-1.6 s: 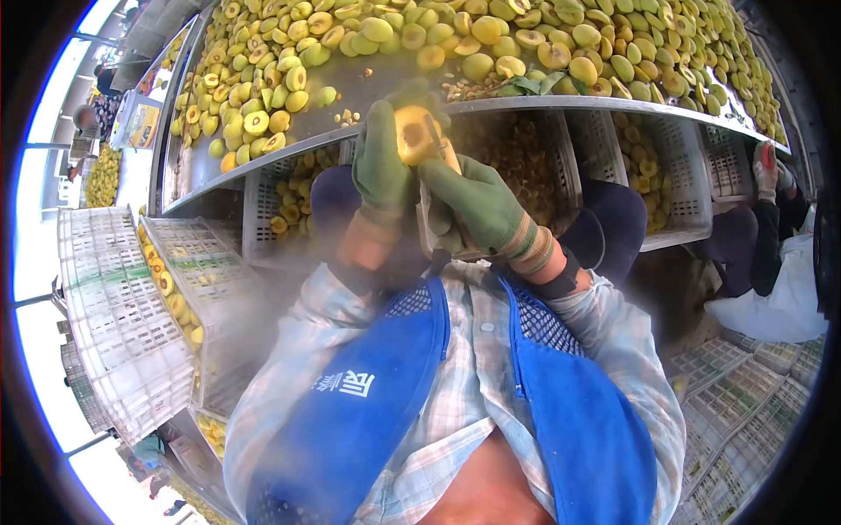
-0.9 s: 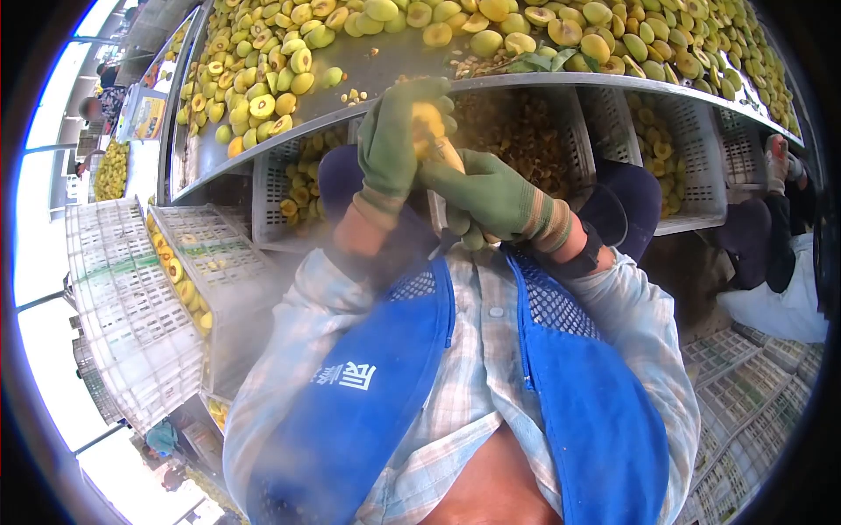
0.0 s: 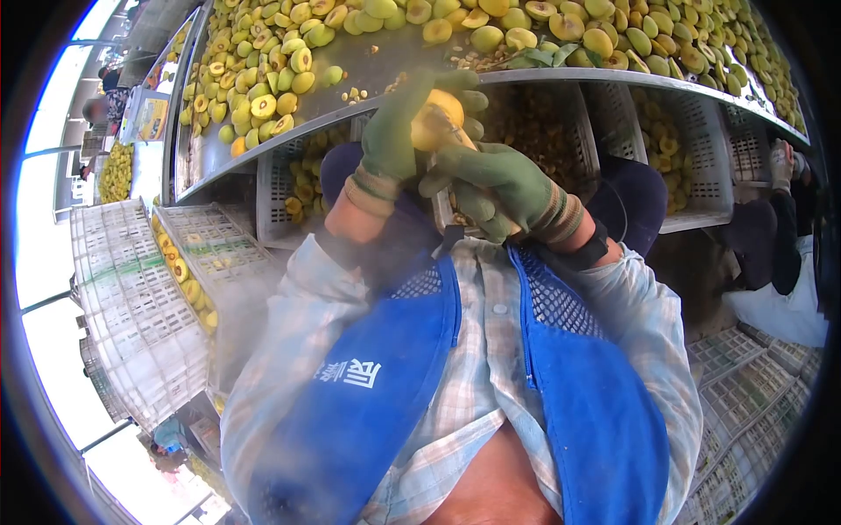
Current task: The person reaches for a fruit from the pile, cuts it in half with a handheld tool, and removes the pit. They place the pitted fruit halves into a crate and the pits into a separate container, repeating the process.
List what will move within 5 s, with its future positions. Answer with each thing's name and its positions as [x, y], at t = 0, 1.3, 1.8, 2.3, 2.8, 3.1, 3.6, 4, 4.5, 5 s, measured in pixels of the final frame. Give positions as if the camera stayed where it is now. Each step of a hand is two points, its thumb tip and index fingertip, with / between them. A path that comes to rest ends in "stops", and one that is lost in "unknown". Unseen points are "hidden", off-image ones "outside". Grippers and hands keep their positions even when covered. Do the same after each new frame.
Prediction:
wooden-handled pitting tool: [459, 138] [517, 143] [537, 145] [501, 145] [481, 123] [452, 128] [423, 131] [435, 145] [504, 139] [462, 159]
yellow peach half with dark pit: [436, 121] [510, 123] [502, 108] [358, 128] hidden hidden hidden hidden hidden hidden
small pale green peach half: hidden hidden hidden hidden [337, 74] [326, 69] [394, 107] [419, 114] [459, 128] hidden
left hand: [424, 78]/[465, 87] [497, 81]/[529, 97] [523, 92]/[523, 95] [345, 97]/[361, 94] [337, 77]/[334, 58] [320, 59]/[340, 52] [361, 80]/[411, 68] [384, 91]/[428, 70] [442, 99]/[472, 94] [258, 148]/[254, 145]
right hand: [448, 157]/[434, 195] [522, 151]/[490, 184] [538, 149]/[510, 171] [495, 150]/[475, 172] [469, 127]/[459, 147] [440, 135]/[428, 156] [404, 142]/[407, 172] [420, 154]/[421, 196] [512, 139]/[487, 186] [445, 167]/[450, 189]

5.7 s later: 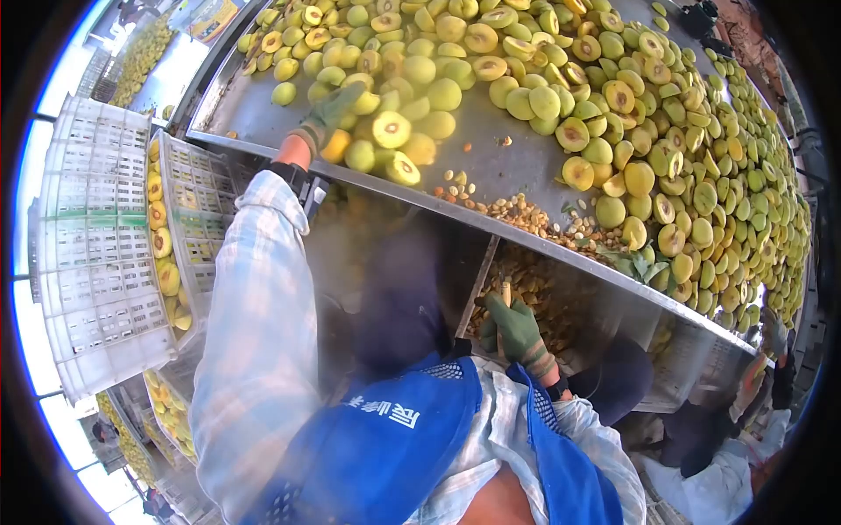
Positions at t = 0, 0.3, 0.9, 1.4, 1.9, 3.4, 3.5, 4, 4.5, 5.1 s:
wooden-handled pitting tool: [506, 294] [528, 308] [579, 312] [576, 359] [560, 369] [578, 388] [580, 390] [573, 389] [560, 360] [558, 370]
large yellow-green peach half: hidden [482, 141] [549, 247] [568, 319] [567, 341] [571, 347] [573, 352] [580, 367] [564, 345] [559, 342]
orange-yellow peach half: [335, 144] [427, 181] [432, 173] stops
bunch of green peach halves: [390, 129] [506, 167] [490, 161] stops
left hand: [353, 98]/[363, 82] [486, 154]/[479, 124] [544, 226]/[569, 194] [566, 295]/[593, 264] [580, 332]/[589, 294] [579, 331]/[603, 299] [580, 337]/[604, 301] [584, 373]/[603, 320] [570, 329]/[591, 302] [569, 325]/[583, 299]
right hand: [492, 298]/[482, 308] [510, 311]/[503, 323] [563, 330]/[546, 315] [563, 376]/[542, 368] [543, 391]/[528, 382] [567, 399]/[537, 398] [568, 402]/[537, 401] [560, 406]/[527, 402] [546, 378]/[546, 356] [552, 381]/[528, 377]

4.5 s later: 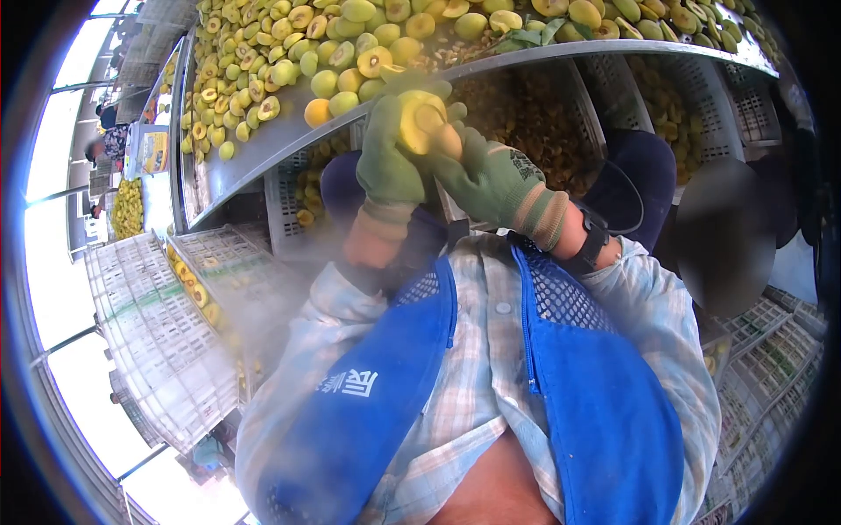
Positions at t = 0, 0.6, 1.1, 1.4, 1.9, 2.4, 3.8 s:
wooden-handled pitting tool: [447, 139] [443, 145] [441, 146] [442, 151] [452, 154] [450, 156] [455, 148]
large yellow-green peach half: [420, 119] [421, 123] [412, 122] [418, 125] [430, 134] stops
left hand: [379, 98]/[414, 74] [388, 98]/[411, 78] [372, 101]/[401, 73] [377, 109]/[404, 78] [396, 107]/[424, 90] [399, 106]/[424, 86] [413, 92]/[452, 89]
right hand: [432, 158]/[443, 149] [423, 151]/[437, 176] [424, 156]/[423, 186] [421, 165]/[425, 199] [436, 166]/[446, 169] [436, 174]/[443, 192] [445, 173]/[451, 203]

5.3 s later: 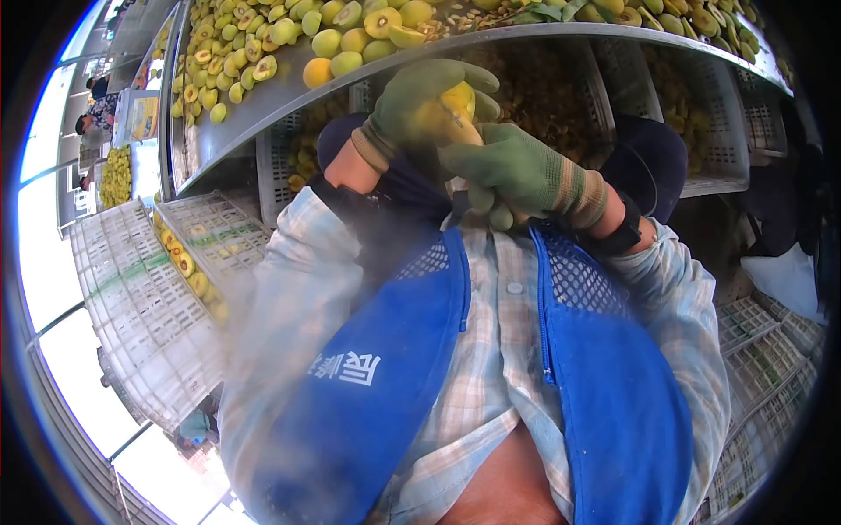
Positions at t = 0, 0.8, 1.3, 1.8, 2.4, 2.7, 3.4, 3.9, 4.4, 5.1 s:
wooden-handled pitting tool: [465, 133] [476, 106] [470, 75] [488, 80] [474, 97] [471, 92] [521, 48] [517, 55] [458, 86] [405, 63]
large yellow-green peach half: [451, 106] [468, 80] [466, 50] [324, 88] hidden hidden hidden hidden hidden hidden
orange-yellow peach half: [318, 74] [318, 74] [318, 74] [317, 69] [316, 65] [296, 52] [481, 80] [462, 81] [269, 87] [352, 38]
left hand: [450, 67]/[481, 74] [458, 56]/[484, 49] [453, 57]/[456, 25] [286, 80]/[312, 62] [326, 69]/[311, 60] [291, 54]/[303, 39] [462, 41]/[497, 52] [439, 64]/[468, 49] [261, 78]/[269, 70] [330, 36]/[354, 13]
right hand: [451, 159]/[462, 181] [488, 107]/[459, 130] [474, 78]/[427, 96] [482, 84]/[448, 106] [468, 96]/[445, 119] [463, 97]/[447, 119] [503, 66]/[495, 57] [493, 62]/[476, 69] [442, 99]/[435, 112] [384, 79]/[397, 93]

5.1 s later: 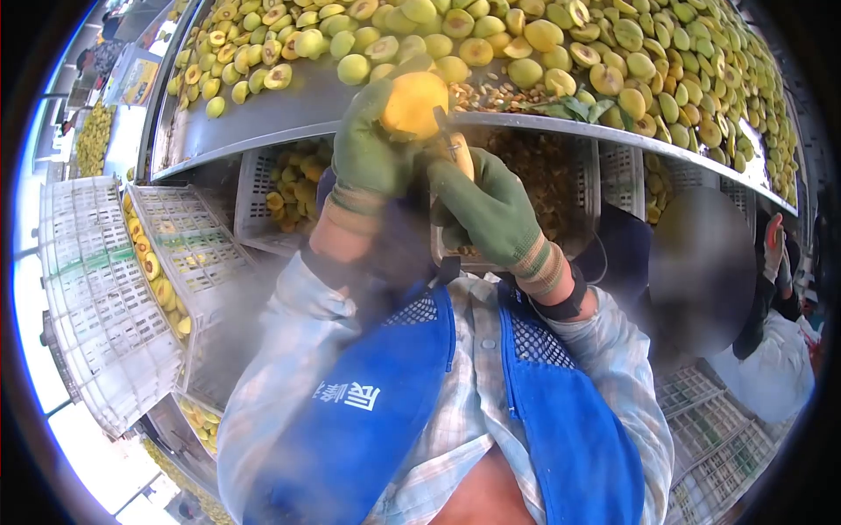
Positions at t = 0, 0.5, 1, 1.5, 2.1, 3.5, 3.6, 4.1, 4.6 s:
wooden-handled pitting tool: [459, 151] [519, 187] [502, 189] [501, 181] [499, 183] [507, 183] [514, 187] [555, 163] [540, 178]
orange-yellow peach half: [415, 105] [508, 145] [498, 154] [494, 155] [487, 156] [480, 152] [483, 156] [501, 175] [501, 168]
left hand: [392, 94]/[415, 68] [481, 127]/[501, 87] [468, 122]/[496, 96] [478, 128]/[492, 109] [465, 121]/[486, 113] [445, 108]/[479, 105] [448, 110]/[483, 109] [459, 114]/[496, 117] [454, 120]/[488, 127]
right hand: [439, 167]/[437, 174] [501, 198]/[489, 212] [481, 219]/[482, 215] [489, 205]/[500, 195] [491, 213]/[497, 201] [493, 202]/[490, 211] [500, 205]/[491, 218] [535, 169]/[516, 179] [514, 188]/[496, 198]

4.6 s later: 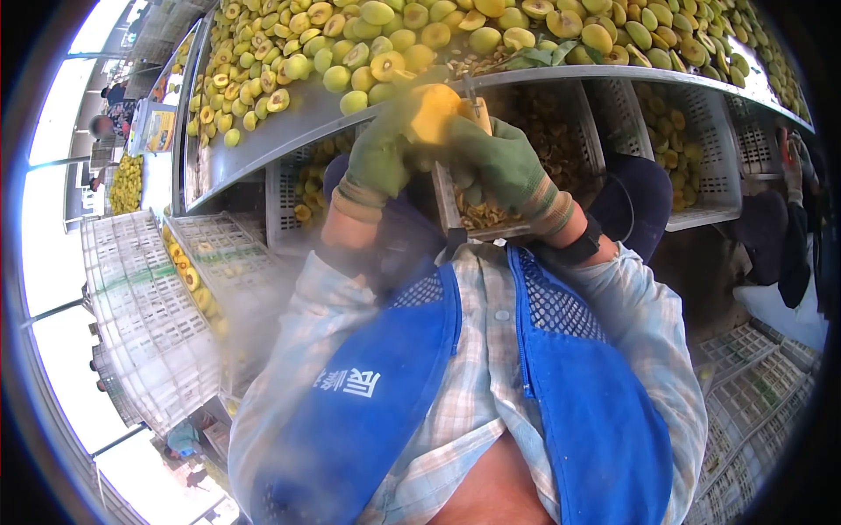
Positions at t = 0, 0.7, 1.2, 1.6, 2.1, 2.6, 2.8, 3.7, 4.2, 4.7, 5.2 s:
wooden-handled pitting tool: [478, 114] [463, 139] [465, 135] [465, 143] [464, 147] [462, 145] [465, 150] [467, 159] [461, 159] [452, 151] [443, 153]
orange-yellow peach half: [435, 114] [439, 119] [444, 125] [446, 131] [444, 137] [441, 129] [445, 132] [449, 144] [443, 144] [432, 140] [427, 142]
left hand: [390, 89]/[432, 88] [414, 96]/[439, 81] [431, 101]/[447, 90] [440, 115]/[448, 93] [430, 110]/[450, 100] [409, 96]/[441, 88] [412, 100]/[443, 89] [431, 114]/[454, 104] [425, 114]/[444, 102] [410, 110]/[435, 101] [401, 114]/[428, 107]
right hand: [450, 127]/[446, 144] [440, 160]/[454, 176] [458, 160]/[483, 151] [458, 169]/[478, 161] [455, 175]/[470, 163] [448, 163]/[458, 171] [452, 172]/[458, 190] [455, 182]/[470, 201] [452, 186]/[464, 206] [447, 178]/[464, 166] [443, 185]/[449, 182]

